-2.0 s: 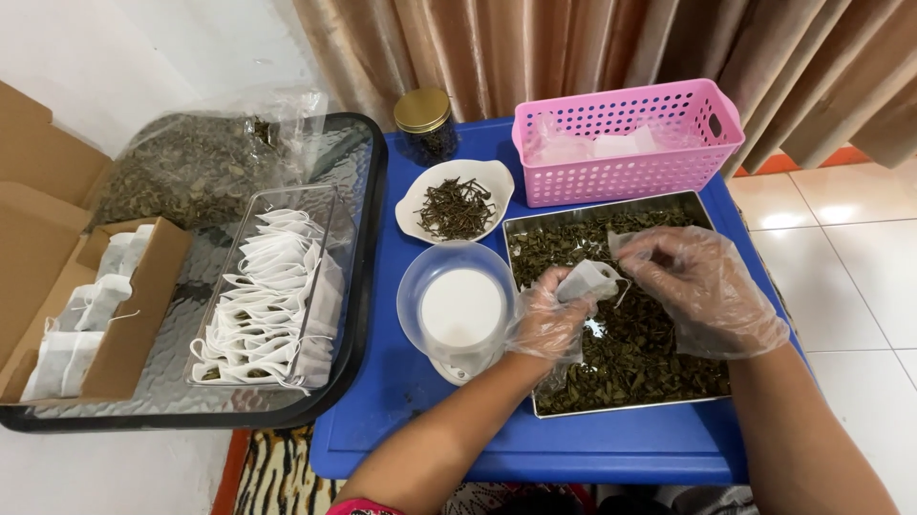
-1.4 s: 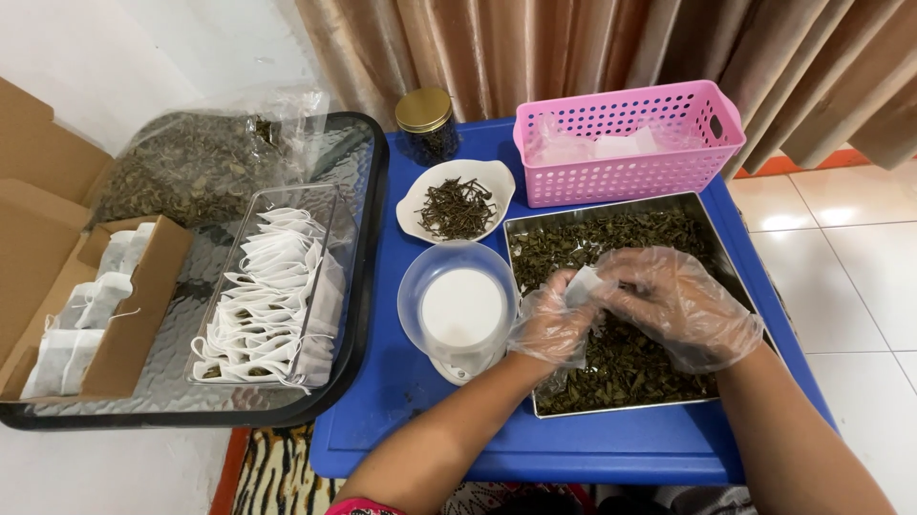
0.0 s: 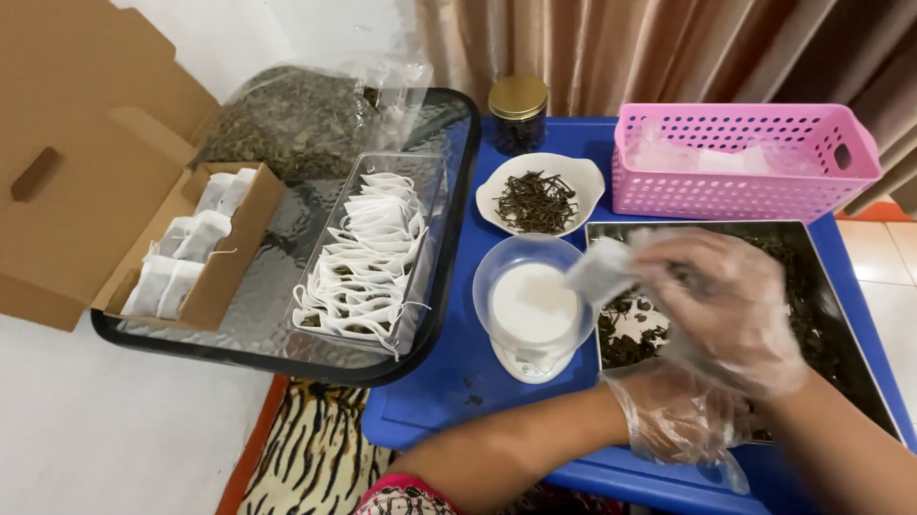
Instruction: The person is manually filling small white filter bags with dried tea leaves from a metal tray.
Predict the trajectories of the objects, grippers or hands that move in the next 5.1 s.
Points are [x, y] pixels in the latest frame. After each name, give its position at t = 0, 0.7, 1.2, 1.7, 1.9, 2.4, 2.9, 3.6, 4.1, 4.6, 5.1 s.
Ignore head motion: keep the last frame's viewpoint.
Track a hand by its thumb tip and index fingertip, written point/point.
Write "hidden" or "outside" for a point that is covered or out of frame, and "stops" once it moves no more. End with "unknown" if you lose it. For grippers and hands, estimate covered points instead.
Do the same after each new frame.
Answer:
filled white tea filter bag: [600, 269] [535, 281] [535, 281] [535, 281] [535, 281] [530, 281] [530, 284] [530, 260] [409, 146] [400, 164] [407, 174]
left hand: [721, 430]/[733, 412] [724, 448]/[726, 436] [728, 450]/[708, 437] [723, 448]/[711, 437] [726, 452]/[710, 437] [748, 431]/[759, 409] [753, 445]/[777, 409] [753, 470]/[762, 436] [733, 438]/[751, 416] [750, 403]/[740, 398] [646, 406]/[652, 394]
right hand: [633, 270]/[634, 263] [619, 238]/[612, 237] [616, 246]/[609, 243] [612, 246]/[607, 246] [612, 245]/[606, 241] [556, 276]/[555, 272] [507, 303]/[535, 289] [522, 240]/[502, 239] [400, 106]/[379, 116] [391, 166]/[374, 149] [409, 186]/[432, 186]

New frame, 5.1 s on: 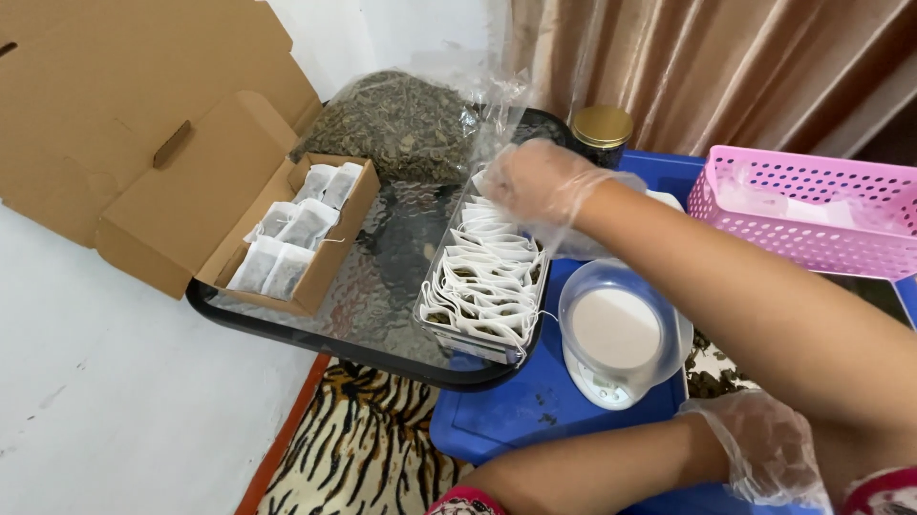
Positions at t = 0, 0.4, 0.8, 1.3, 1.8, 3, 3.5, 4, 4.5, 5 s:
left hand: [702, 443]/[705, 432] [672, 479]/[682, 461] [802, 459]/[814, 434] [797, 462]/[814, 433] [569, 373]/[557, 388] [552, 298]/[516, 276] [458, 345]/[434, 324] [428, 334]/[405, 314] [447, 340]/[411, 315] [440, 329]/[415, 309]
right hand: [497, 199]/[515, 202] [508, 206]/[518, 211] [500, 200]/[499, 201] [476, 178]/[485, 180] [443, 197]/[492, 225] [475, 276]/[463, 249] [465, 174]/[470, 177] [493, 172]/[473, 180] [525, 197]/[575, 214] [484, 189]/[530, 210]

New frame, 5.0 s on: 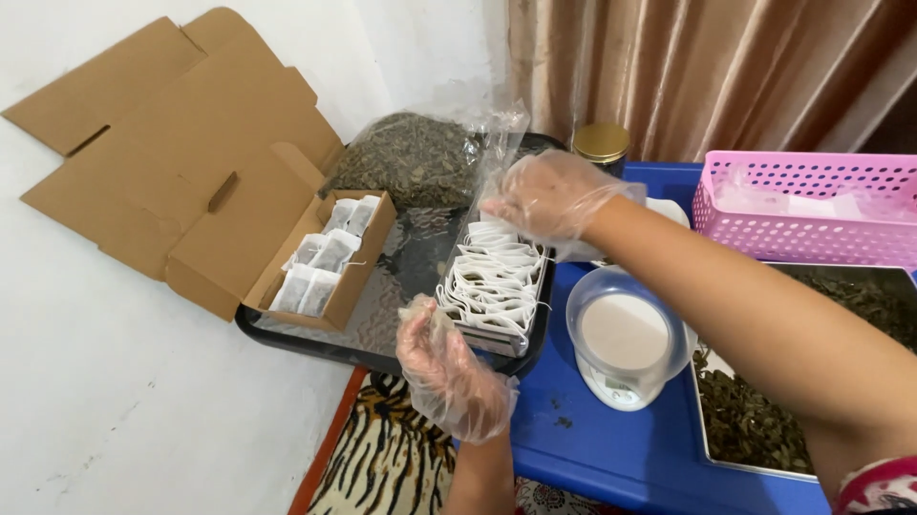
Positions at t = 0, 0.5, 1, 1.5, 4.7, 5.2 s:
small white filter bag: hidden hidden hidden hidden [822, 185] [859, 171]
left hand: [449, 331]/[426, 314] [448, 337]/[426, 319] [449, 327]/[431, 317] [455, 321]/[433, 314] [687, 449]/[713, 453] [683, 441]/[722, 432]
right hand: [480, 206]/[522, 222] [454, 197]/[496, 216] [481, 214]/[482, 220] [480, 229]/[509, 216] [827, 174]/[832, 176] [874, 157]/[863, 162]

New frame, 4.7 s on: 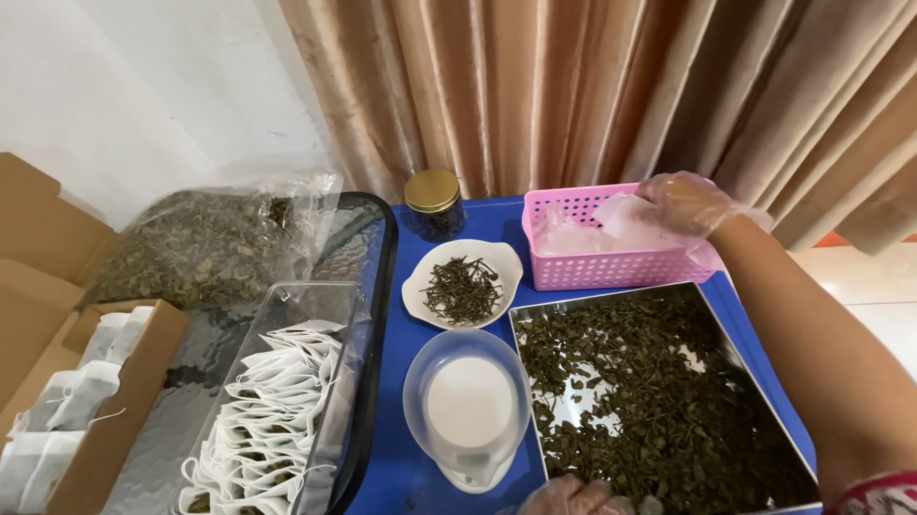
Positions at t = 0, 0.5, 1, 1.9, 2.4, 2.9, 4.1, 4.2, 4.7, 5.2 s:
small white filter bag: [628, 217] [651, 204] [650, 337] [572, 348] [574, 375] [589, 388] [581, 378] stops
left hand: outside [552, 501]/[587, 479] outside/[654, 490] [566, 359]/[548, 328] [566, 357]/[565, 356] [559, 382]/[573, 369] [579, 375]/[585, 360] stops
right hand: [627, 209]/[635, 207] [659, 192]/[653, 194] [671, 325]/[640, 317] [599, 375]/[597, 375] [623, 364]/[616, 343] [620, 384]/[617, 364] [607, 378]/[601, 369] [602, 380]/[597, 371] [606, 372]/[596, 372] [594, 372]/[593, 368]

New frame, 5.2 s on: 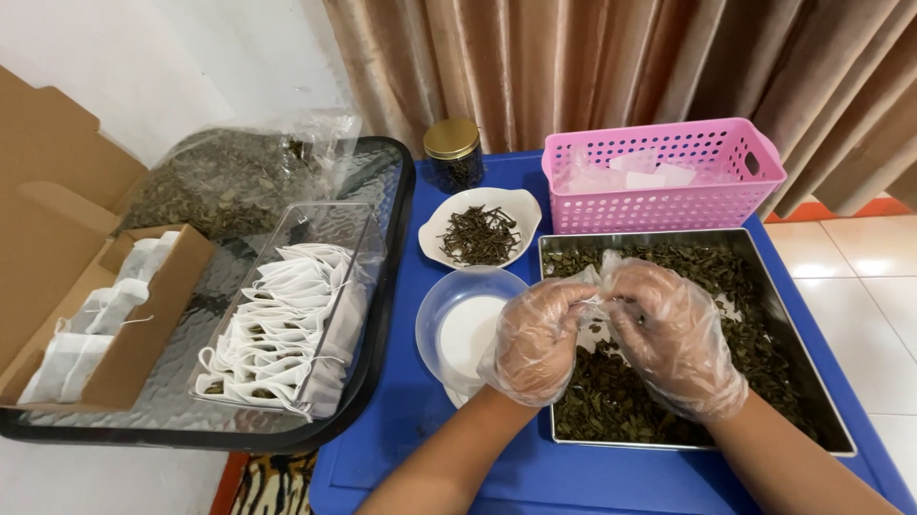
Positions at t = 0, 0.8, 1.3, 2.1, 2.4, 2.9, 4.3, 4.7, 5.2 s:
small white filter bag: [592, 305] [582, 316] [591, 307] [609, 312] [610, 311] [608, 300] [553, 289] [557, 292] [558, 296]
left hand: [587, 303]/[598, 286] [589, 300]/[600, 278] [587, 289]/[591, 273] [621, 325]/[619, 313] [590, 324]/[585, 306] [534, 360]/[531, 338] [501, 422]/[525, 380] [503, 423]/[536, 381] [503, 425]/[551, 386]
right hand: [607, 299]/[605, 295] [586, 325]/[582, 314] [587, 321]/[584, 302] [587, 335]/[605, 332] [588, 342]/[599, 334] [596, 324]/[596, 326] [635, 279]/[627, 295] [575, 391]/[568, 326] [570, 366]/[580, 328]

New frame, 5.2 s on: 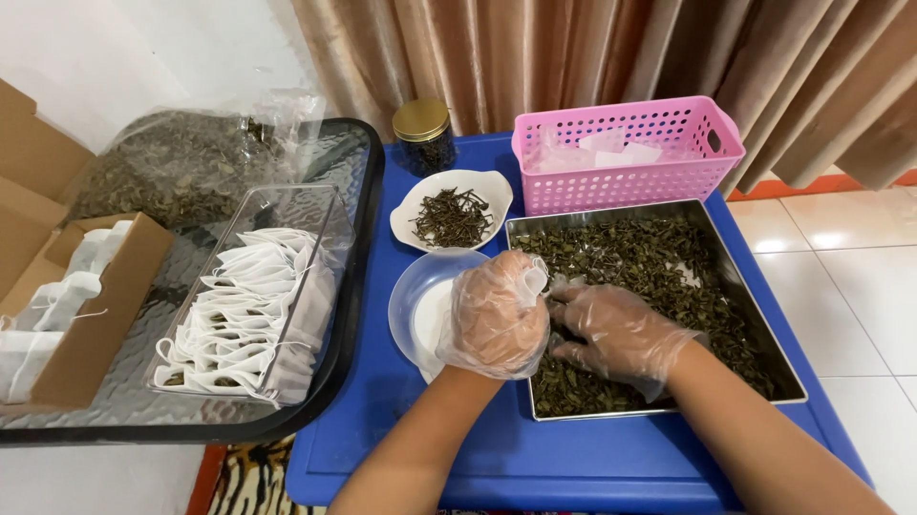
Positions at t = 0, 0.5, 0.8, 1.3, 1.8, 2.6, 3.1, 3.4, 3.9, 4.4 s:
small white filter bag: [532, 283] [532, 282] [565, 305] [601, 332] [585, 315] stops
pinch of dried tea leaves: hidden hidden hidden [612, 270] [595, 288] [592, 296] [589, 300] [591, 299] [594, 293] [589, 306]
left hand: [479, 415]/[526, 374] [510, 379]/[588, 334] [506, 370]/[591, 332] [602, 329]/[604, 335] [592, 319]/[592, 313] [582, 295]/[588, 302] [599, 325]/[599, 304] [597, 325]/[595, 305] [595, 323]/[598, 308] [594, 329]/[590, 314]
right hand: [544, 354]/[553, 315] [566, 270]/[540, 293] [584, 314]/[576, 316] [621, 277]/[607, 262] [608, 296]/[597, 284] [604, 302]/[586, 288] [601, 306]/[580, 283] [602, 303]/[580, 287] [608, 301]/[592, 280] [599, 304]/[580, 285]

